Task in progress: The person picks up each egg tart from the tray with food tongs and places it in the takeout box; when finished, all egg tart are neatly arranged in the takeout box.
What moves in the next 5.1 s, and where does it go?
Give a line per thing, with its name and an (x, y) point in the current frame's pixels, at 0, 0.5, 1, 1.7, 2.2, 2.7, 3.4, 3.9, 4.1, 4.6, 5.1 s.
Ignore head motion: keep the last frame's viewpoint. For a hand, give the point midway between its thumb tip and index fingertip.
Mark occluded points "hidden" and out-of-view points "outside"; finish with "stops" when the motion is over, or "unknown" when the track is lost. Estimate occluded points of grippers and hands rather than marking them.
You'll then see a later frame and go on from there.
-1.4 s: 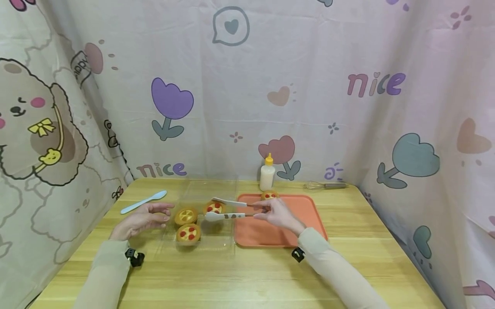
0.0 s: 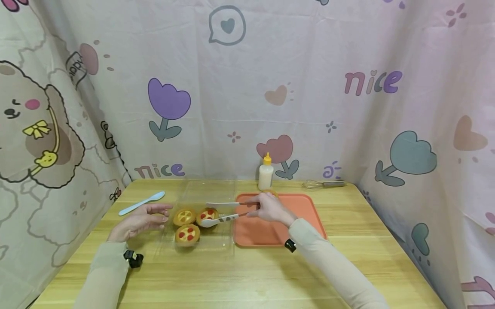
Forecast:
white-tipped metal food tongs: (236, 209) (235, 209) (242, 208) (262, 202) (273, 201) (282, 202) (297, 201) stops
right hand: (238, 211) (237, 211) (246, 210) (268, 205) (278, 205) (287, 206) (302, 207) (301, 207) stops

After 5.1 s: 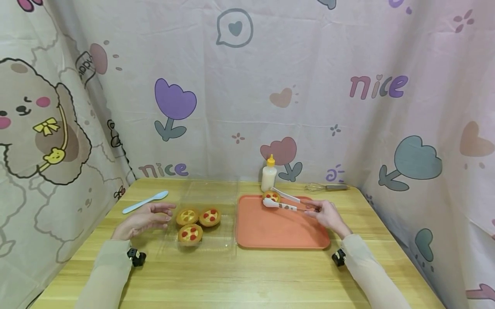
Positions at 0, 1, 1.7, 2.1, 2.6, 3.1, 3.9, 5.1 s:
white-tipped metal food tongs: (296, 204) (285, 204) (274, 206) (268, 208) (260, 211) (252, 218) (245, 219) (252, 216)
egg tart with red topping: (271, 199) (258, 199) (246, 203) (239, 205) (231, 211) (223, 227) (218, 233) (218, 234)
right hand: (301, 209) (291, 210) (280, 211) (275, 211) (267, 214) (256, 221) (249, 220) (257, 220)

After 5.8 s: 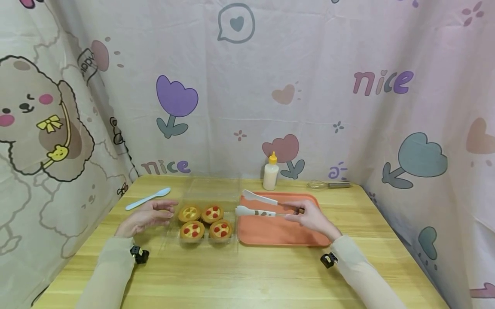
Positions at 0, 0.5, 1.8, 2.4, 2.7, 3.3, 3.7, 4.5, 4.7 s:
white-tipped metal food tongs: (273, 208) (291, 206) (329, 204) (340, 210) (342, 213) (339, 218) stops
right hand: (278, 213) (297, 213) (334, 213) (345, 219) (346, 223) (343, 228) (344, 231) (335, 219) (323, 217)

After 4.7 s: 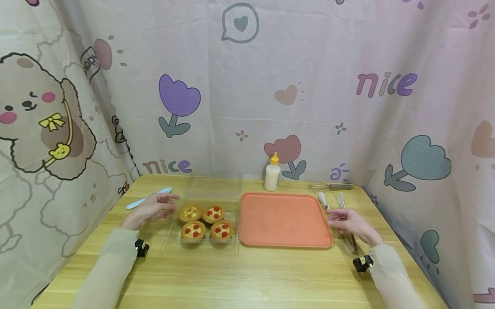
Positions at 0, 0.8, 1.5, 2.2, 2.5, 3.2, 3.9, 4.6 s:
left hand: (169, 203) (174, 192) (178, 190) (178, 188) (176, 186) (173, 184) (166, 187) (168, 191)
right hand: (324, 219) (259, 205) (238, 198) (237, 194) (237, 192) (238, 184) (236, 188) (237, 195)

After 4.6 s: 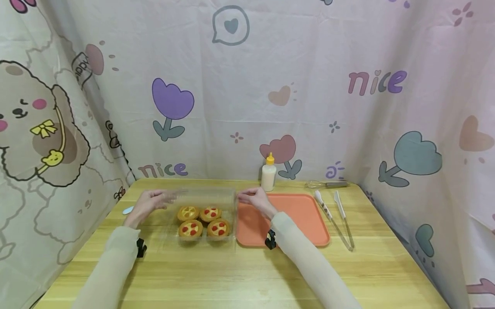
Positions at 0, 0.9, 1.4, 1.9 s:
left hand: (164, 194) (163, 208) (159, 218) (158, 224)
right hand: (233, 196) (231, 208) (230, 219) (229, 222)

